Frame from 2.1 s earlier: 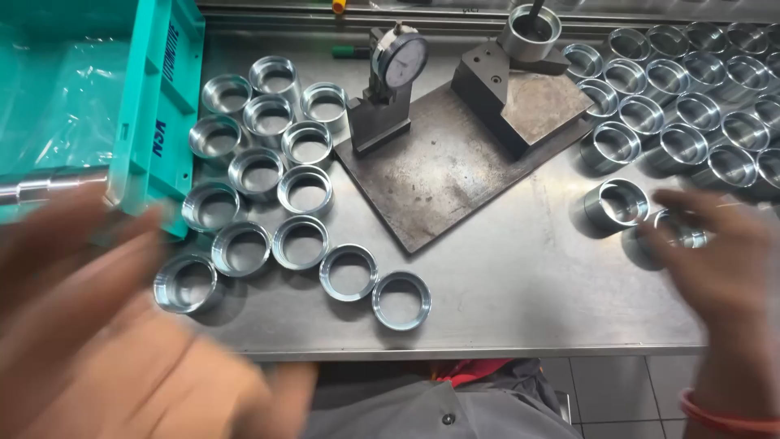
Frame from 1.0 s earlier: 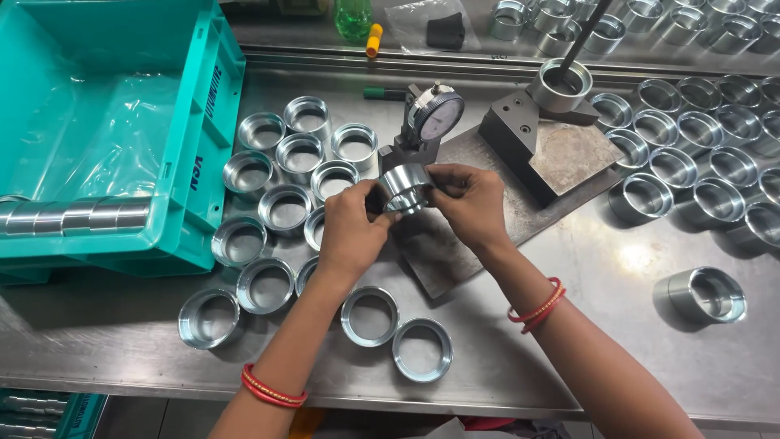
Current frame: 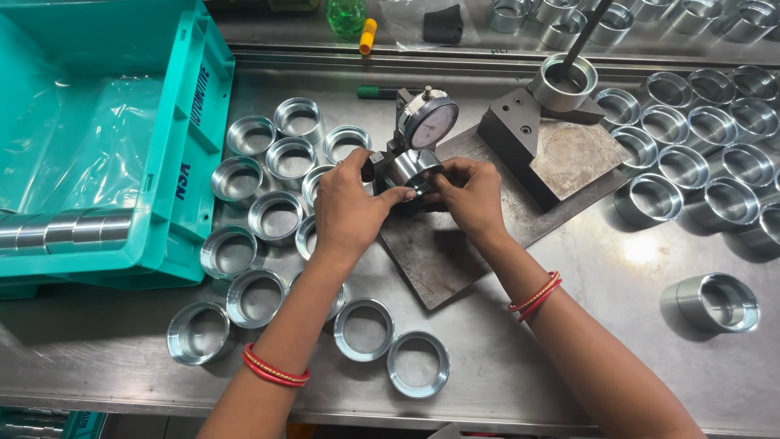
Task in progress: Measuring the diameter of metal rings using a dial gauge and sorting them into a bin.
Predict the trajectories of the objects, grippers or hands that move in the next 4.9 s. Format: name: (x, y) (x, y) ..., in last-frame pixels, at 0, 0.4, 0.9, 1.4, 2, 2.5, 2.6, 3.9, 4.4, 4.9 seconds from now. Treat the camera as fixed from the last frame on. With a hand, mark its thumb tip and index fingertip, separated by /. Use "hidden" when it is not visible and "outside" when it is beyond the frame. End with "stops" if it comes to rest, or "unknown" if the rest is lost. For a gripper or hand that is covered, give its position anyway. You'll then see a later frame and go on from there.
shiny steel ring: (413, 171) (418, 169) (428, 176) (276, 223) stops
shiny steel ring: (714, 304) (714, 304) (714, 304) (714, 304) (714, 304) (624, 284) (549, 270) (413, 172) (416, 173) (420, 206)
left hand: (416, 194)/(375, 167) (422, 191)/(376, 168) (417, 186)/(367, 163) (315, 302)/(283, 250) (295, 261)/(267, 225) (395, 256)/(384, 224) (417, 272)/(405, 228) (412, 190)/(376, 149) (418, 187)/(381, 161) (373, 202)/(337, 175)
right hand: (433, 174)/(428, 174) (439, 170)/(433, 160) (448, 174)/(445, 160) (340, 262)/(351, 259) (602, 261)/(616, 243) (622, 306)/(632, 289) (555, 294)/(555, 267) (439, 176)/(434, 166) (440, 171)/(435, 161) (442, 196)/(439, 185)

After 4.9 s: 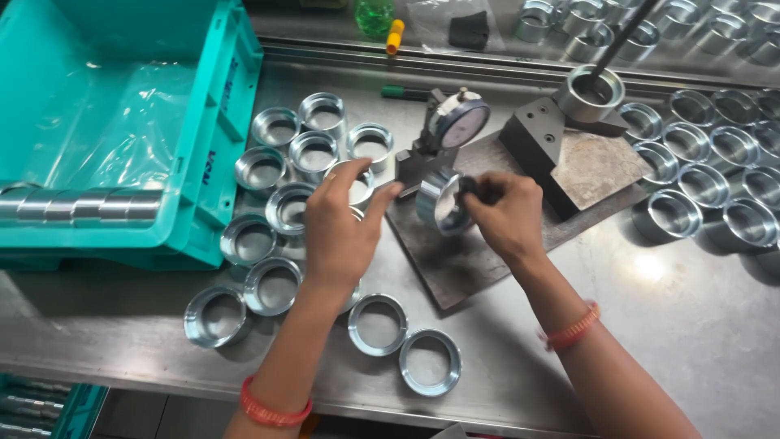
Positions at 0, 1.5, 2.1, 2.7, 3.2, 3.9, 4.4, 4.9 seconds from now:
shiny steel ring: (444, 201) (316, 209) stops
shiny steel ring: (654, 163) (654, 163) (654, 163) (679, 163) (687, 201) (638, 274) (466, 250) (424, 186)
shiny steel ring: (669, 216) (669, 216) (669, 216) (690, 236) (698, 274) (695, 331) (678, 338) (678, 338)
shiny steel ring: (687, 143) (687, 143) (687, 143) (722, 151) (738, 189) (691, 245) stops
shiny steel ring: (702, 187) (702, 187) hidden hidden hidden (719, 292) (707, 298) (707, 298)
shiny steel ring: (747, 224) (747, 224) (747, 224) (776, 234) outside outside stops
left hand: (402, 193)/(367, 165) (352, 295)/(309, 246) (378, 304)/(350, 267) (380, 303)/(354, 272) (381, 303)/(355, 272) (393, 278)/(372, 248) (447, 279)/(452, 229) (411, 211)/(403, 188)
right hand: (466, 193)/(463, 182) (638, 176)/(636, 174) (674, 162)/(676, 158) (678, 188)/(683, 178) (691, 224)/(696, 216) (613, 302)/(624, 284) (485, 273)/(474, 240) (449, 190)/(442, 175)

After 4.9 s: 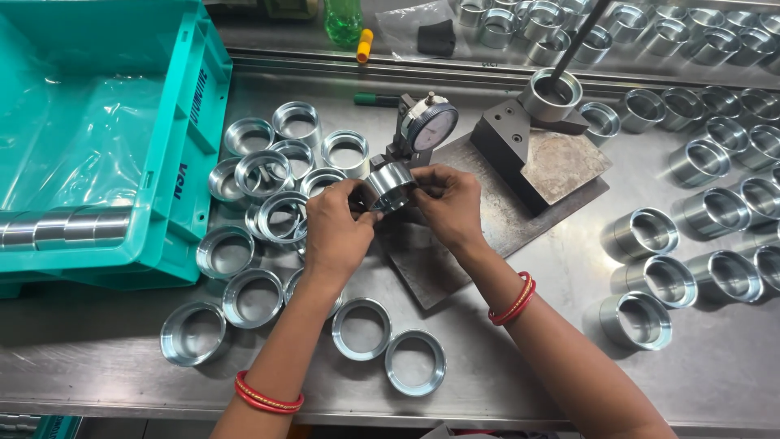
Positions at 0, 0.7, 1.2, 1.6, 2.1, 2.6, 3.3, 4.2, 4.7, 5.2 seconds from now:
shiny steel ring: (390, 187) (406, 174) (410, 170) (411, 170) (417, 167) (331, 273) (300, 221) (293, 207) stops
shiny steel ring: (636, 321) (636, 321) (636, 321) (636, 321) (636, 321) (636, 321) (636, 321) (583, 307) (406, 205) (392, 185)
left hand: (377, 211)/(368, 188) (410, 194)/(371, 156) (419, 189)/(374, 155) (420, 187)/(376, 159) (424, 189)/(373, 148) (262, 276)/(247, 254) (296, 257)/(261, 215) (382, 245)/(373, 222) (386, 237)/(382, 208) (379, 212)/(359, 182)
right hand: (415, 190)/(408, 175) (428, 180)/(422, 170) (431, 175)/(427, 168) (433, 175)/(429, 166) (436, 169)/(437, 158) (347, 255)/(348, 250) (313, 219)/(316, 206) (574, 328)/(584, 321) (425, 227)/(411, 187) (413, 191)/(408, 183)

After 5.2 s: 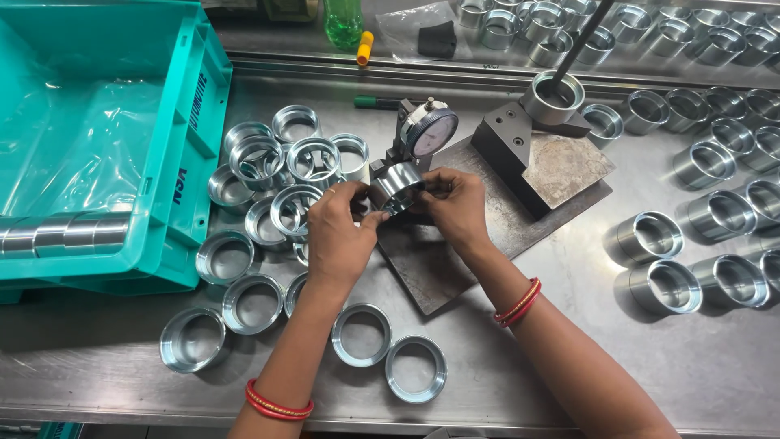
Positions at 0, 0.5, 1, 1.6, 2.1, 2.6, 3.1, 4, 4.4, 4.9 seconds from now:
shiny steel ring: (397, 187) (410, 180) (413, 179) (415, 177) (402, 226) (281, 277) (273, 275) stops
shiny steel ring: (601, 124) (601, 124) (601, 124) (601, 124) (601, 124) (601, 124) (601, 124) (637, 140) (655, 145) (661, 156)
shiny steel ring: (685, 107) (685, 107) (685, 107) (685, 107) (685, 107) (685, 107) (685, 107) (685, 107) (696, 100) (701, 113)
shiny steel ring: (724, 104) (724, 104) (724, 104) (724, 104) (724, 104) (724, 104) (724, 104) (724, 104) (744, 95) (749, 112)
left hand: (385, 213)/(365, 184) (411, 197)/(375, 156) (413, 195)/(378, 163) (418, 193)/(381, 167) (322, 269)/(284, 233) (304, 336)/(242, 272) (315, 310)/(266, 264) (328, 327)/(292, 299) (323, 331)/(288, 306) (323, 337)/(292, 312)
right hand: (417, 193)/(413, 184) (432, 183)/(428, 173) (435, 183)/(429, 173) (436, 176)/(434, 163) (421, 207)/(421, 199) (295, 269)/(306, 258) (631, 200)/(641, 191) (644, 140)/(665, 116) (656, 141)/(673, 103) (665, 157)/(669, 123)

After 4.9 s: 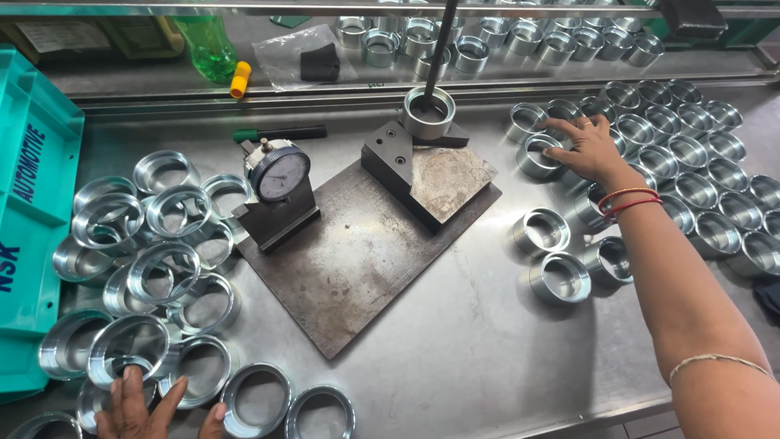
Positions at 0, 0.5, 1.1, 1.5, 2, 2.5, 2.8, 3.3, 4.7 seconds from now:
shiny steel ring: (541, 232) (541, 232) (518, 274) (494, 313) (467, 346) (448, 366) (445, 371) (279, 290) (283, 225)
shiny steel ring: (541, 155) (543, 197) (537, 236) (522, 276) (502, 306) (489, 324) stops
shiny steel ring: (562, 278) (562, 278) (570, 296) (563, 320) (554, 348) (550, 354) stops
shiny steel ring: (611, 260) (612, 284) (613, 350) (612, 378) (606, 394) (600, 413) stops
shiny steel ring: (526, 119) (526, 159) (532, 197) (515, 230) (480, 257) (470, 271) stops
shiny steel ring: (562, 113) (561, 150) (575, 199) (558, 227) (522, 241) (509, 249) stops
shiny steel ring: (596, 110) (597, 146) (617, 201) (600, 226) (559, 232) (544, 236) stops
shiny steel ring: hidden hidden hidden (563, 266) (540, 288) (528, 300) stops
shiny steel ring: hidden (617, 180) (630, 241) (616, 269) (587, 277) (567, 284) stops
shiny steel ring: hidden hidden hidden (625, 317) (607, 329) (592, 338) stops
left hand: (218, 406)/(176, 385) (281, 410)/(252, 378) (309, 421)/(285, 374) (299, 417)/(282, 372) (295, 418)/(279, 372) (284, 421)/(266, 376) (271, 395)/(256, 362) (267, 321)/(267, 284) (281, 249)/(232, 225)
right hand: (544, 155)/(543, 124) (545, 198)/(544, 166) (542, 240)/(550, 208) (527, 275)/(533, 243) (500, 299)/(502, 264) (462, 350)/(474, 317) (448, 417)/(438, 383) (302, 316)/(287, 279) (312, 230)/(306, 228)

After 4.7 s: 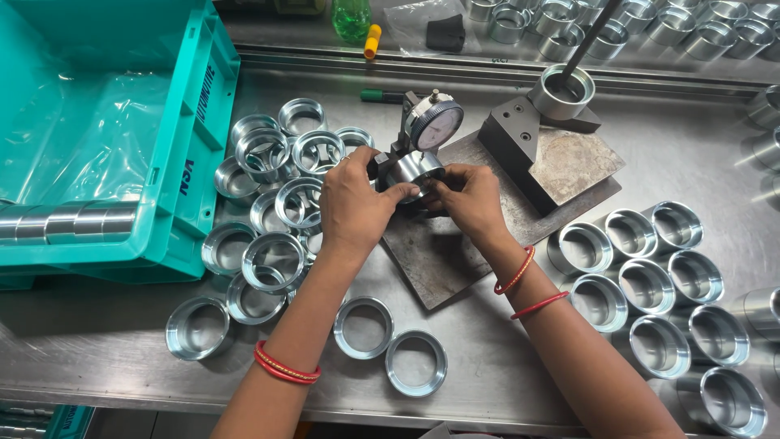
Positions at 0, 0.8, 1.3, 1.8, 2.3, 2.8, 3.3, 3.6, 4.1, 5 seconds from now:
shiny steel ring: (303, 202) (303, 202) (303, 202) (303, 202) (303, 202) (275, 194) (234, 197) stops
shiny steel ring: (273, 261) (273, 261) (273, 261) (273, 261) (277, 253) (281, 246) (276, 238) (279, 235) (272, 235) (272, 235)
shiny steel ring: (414, 172) (419, 171) (421, 172) (430, 199) (345, 265) (339, 252) (321, 206) (316, 195) stops
shiny steel ring: (597, 302) (597, 302) (597, 302) (597, 302) (597, 302) (597, 302) (597, 302) (597, 302) (575, 309) (399, 182)
left hand: (419, 190)/(379, 162) (428, 187)/(382, 168) (432, 188)/(381, 165) (363, 234)/(318, 190) (326, 236)/(293, 215) (270, 236)/(276, 207) (267, 226)/(254, 217) (275, 223)/(264, 207) (383, 241)/(379, 222) (388, 207)/(374, 183)
right hand: (433, 183)/(427, 181) (444, 175)/(437, 165) (445, 175)/(439, 161) (450, 191)/(447, 181) (358, 255)/(361, 254) (356, 243)/(359, 242) (337, 204)/(339, 185) (410, 245)/(421, 239) (571, 332)/(581, 319) (427, 185)/(420, 174)

